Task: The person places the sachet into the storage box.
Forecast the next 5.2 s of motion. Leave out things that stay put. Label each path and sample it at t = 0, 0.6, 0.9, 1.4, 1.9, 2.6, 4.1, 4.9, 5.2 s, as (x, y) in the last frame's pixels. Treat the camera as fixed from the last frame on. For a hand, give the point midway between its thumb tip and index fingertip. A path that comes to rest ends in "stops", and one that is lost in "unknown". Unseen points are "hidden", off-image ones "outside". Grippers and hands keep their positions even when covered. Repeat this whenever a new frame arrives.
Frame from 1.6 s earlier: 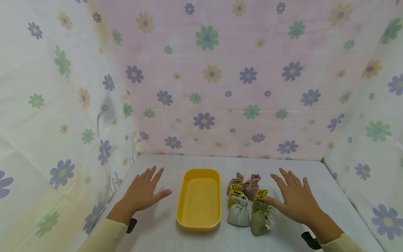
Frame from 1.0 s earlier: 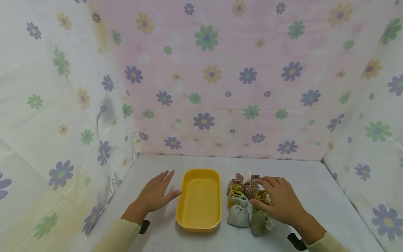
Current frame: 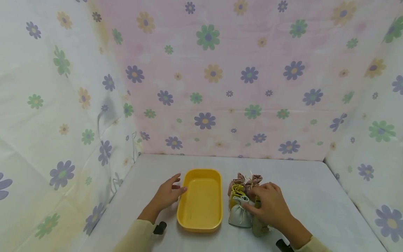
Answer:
pale gray-white drawstring sachet: (240, 214) (240, 214) (240, 214) (238, 211) (235, 203) (228, 194) (204, 183) (198, 182) (198, 182)
right hand: (240, 201) (238, 203) (238, 204) (236, 200) (234, 191) (227, 182) (201, 171) (195, 172) (195, 172)

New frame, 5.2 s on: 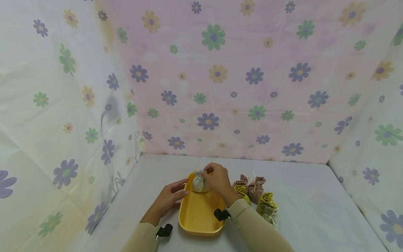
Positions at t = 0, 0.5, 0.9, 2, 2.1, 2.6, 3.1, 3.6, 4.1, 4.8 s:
olive green drawstring sachet: (266, 212) (266, 212) (266, 212) (266, 212) (266, 212) (266, 212) (266, 212) (266, 212) (266, 212) (273, 232)
right hand: (198, 172) (198, 172) (200, 172) (223, 183) (224, 184) (235, 187) (247, 194) (256, 200) (262, 205) (261, 209)

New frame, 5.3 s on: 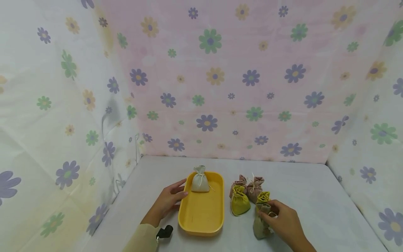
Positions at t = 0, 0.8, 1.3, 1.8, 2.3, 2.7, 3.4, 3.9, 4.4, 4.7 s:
olive green drawstring sachet: (261, 223) (256, 222) (250, 218) (247, 216) (242, 212) (237, 209) (225, 203) (219, 200) (215, 197) (213, 195)
right hand: (257, 209) (253, 210) (249, 207) (246, 205) (243, 204) (238, 200) (224, 192) (218, 190) (213, 186) (211, 185)

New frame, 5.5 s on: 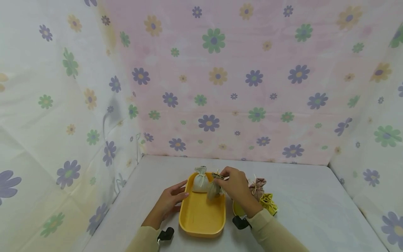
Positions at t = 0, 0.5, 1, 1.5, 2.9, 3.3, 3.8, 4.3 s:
right hand: (212, 179) (210, 176) (210, 175) (210, 176) (225, 180) (232, 182) (234, 188) (235, 192)

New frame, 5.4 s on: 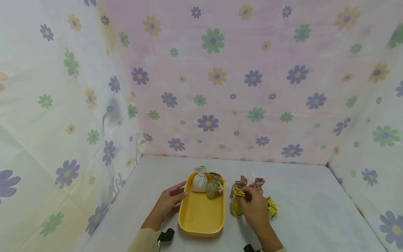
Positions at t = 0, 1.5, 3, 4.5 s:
yellow drawstring sachet: (237, 202) (234, 193) (212, 189) (197, 192)
right hand: (235, 193) (233, 183) (210, 181) (193, 183)

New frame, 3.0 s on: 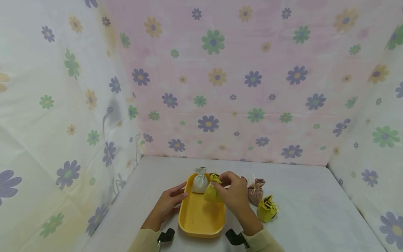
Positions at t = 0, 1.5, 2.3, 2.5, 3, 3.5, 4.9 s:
yellow drawstring sachet: (213, 190) (197, 193) stops
right hand: (211, 181) (194, 184) (192, 185) (194, 185) (200, 185) (210, 187) (251, 193)

